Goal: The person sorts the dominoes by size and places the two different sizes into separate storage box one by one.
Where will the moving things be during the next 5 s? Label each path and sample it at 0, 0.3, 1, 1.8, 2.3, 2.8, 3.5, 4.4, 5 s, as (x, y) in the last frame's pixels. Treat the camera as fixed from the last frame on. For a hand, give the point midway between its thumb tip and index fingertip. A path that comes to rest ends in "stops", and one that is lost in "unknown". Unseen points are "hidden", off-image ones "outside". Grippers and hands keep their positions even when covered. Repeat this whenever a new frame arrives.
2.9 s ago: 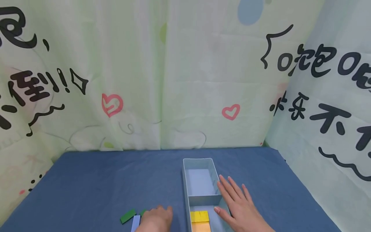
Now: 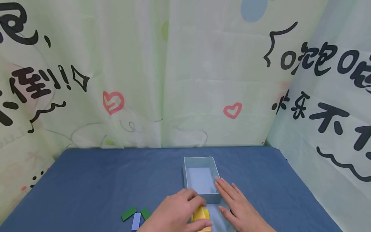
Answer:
yellow domino: (199, 213) (217, 228) hidden hidden hidden hidden hidden hidden hidden
left hand: (212, 213) (227, 230) outside outside outside outside (197, 209) (160, 212) (159, 216)

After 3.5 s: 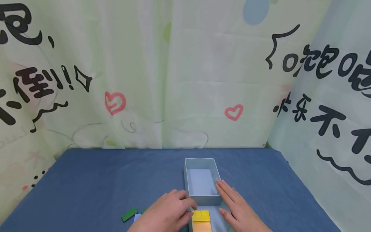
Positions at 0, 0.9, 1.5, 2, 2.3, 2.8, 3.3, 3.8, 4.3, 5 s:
green domino: (129, 215) (129, 215) (129, 215) (129, 215) (135, 213) (145, 210) (155, 208) (155, 205) (170, 198) (206, 185)
green domino: (144, 211) hidden hidden (166, 212) stops
light blue domino: (137, 217) hidden hidden (162, 214) (157, 218) stops
left hand: (198, 211) (160, 213) (160, 217) (169, 211) (157, 204) (150, 211) (160, 206) (160, 204) (178, 199) (211, 186)

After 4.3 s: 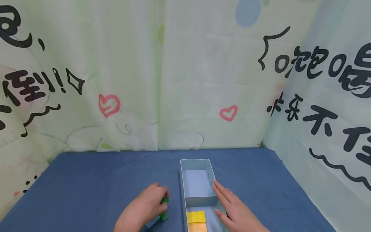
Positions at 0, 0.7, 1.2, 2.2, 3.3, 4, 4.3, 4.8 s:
green domino: (165, 200) (200, 186) (199, 191) (197, 194) hidden hidden hidden hidden
green domino: (164, 216) (164, 216) (164, 216) (164, 216) (164, 216) (164, 216) (166, 219) (166, 224)
left hand: (173, 201) (206, 187) (205, 192) (203, 195) (180, 196) (174, 216) (175, 221) (172, 222)

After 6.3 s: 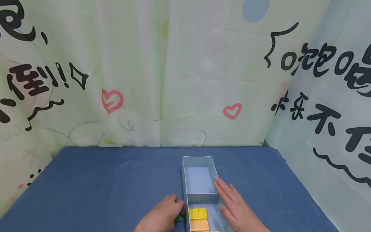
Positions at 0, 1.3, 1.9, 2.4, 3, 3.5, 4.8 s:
green domino: (179, 218) (176, 215) (177, 201) (179, 192) (190, 185) (195, 182) (198, 189)
left hand: (182, 218) (184, 217) (185, 202) (187, 194) (198, 187) (201, 185) (200, 190)

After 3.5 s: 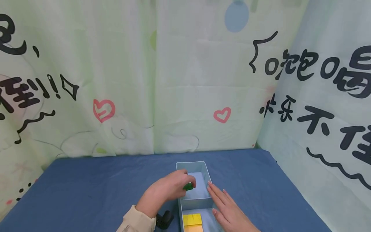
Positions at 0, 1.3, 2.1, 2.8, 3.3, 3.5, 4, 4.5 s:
green domino: (188, 186) (192, 194) (186, 198) stops
left hand: (194, 189) (194, 195) (191, 192) (164, 202) (156, 222) (153, 225) (152, 228) (154, 229)

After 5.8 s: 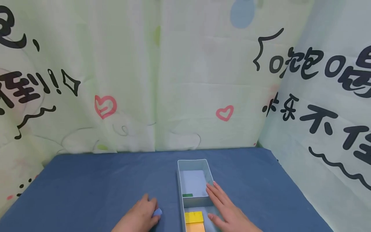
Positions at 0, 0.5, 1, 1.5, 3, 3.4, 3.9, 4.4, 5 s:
light blue domino: (158, 213) (166, 196) (176, 188) (186, 181) (187, 191) stops
left hand: (163, 213) (174, 196) (182, 186) (193, 183) (190, 194) (169, 221) unknown

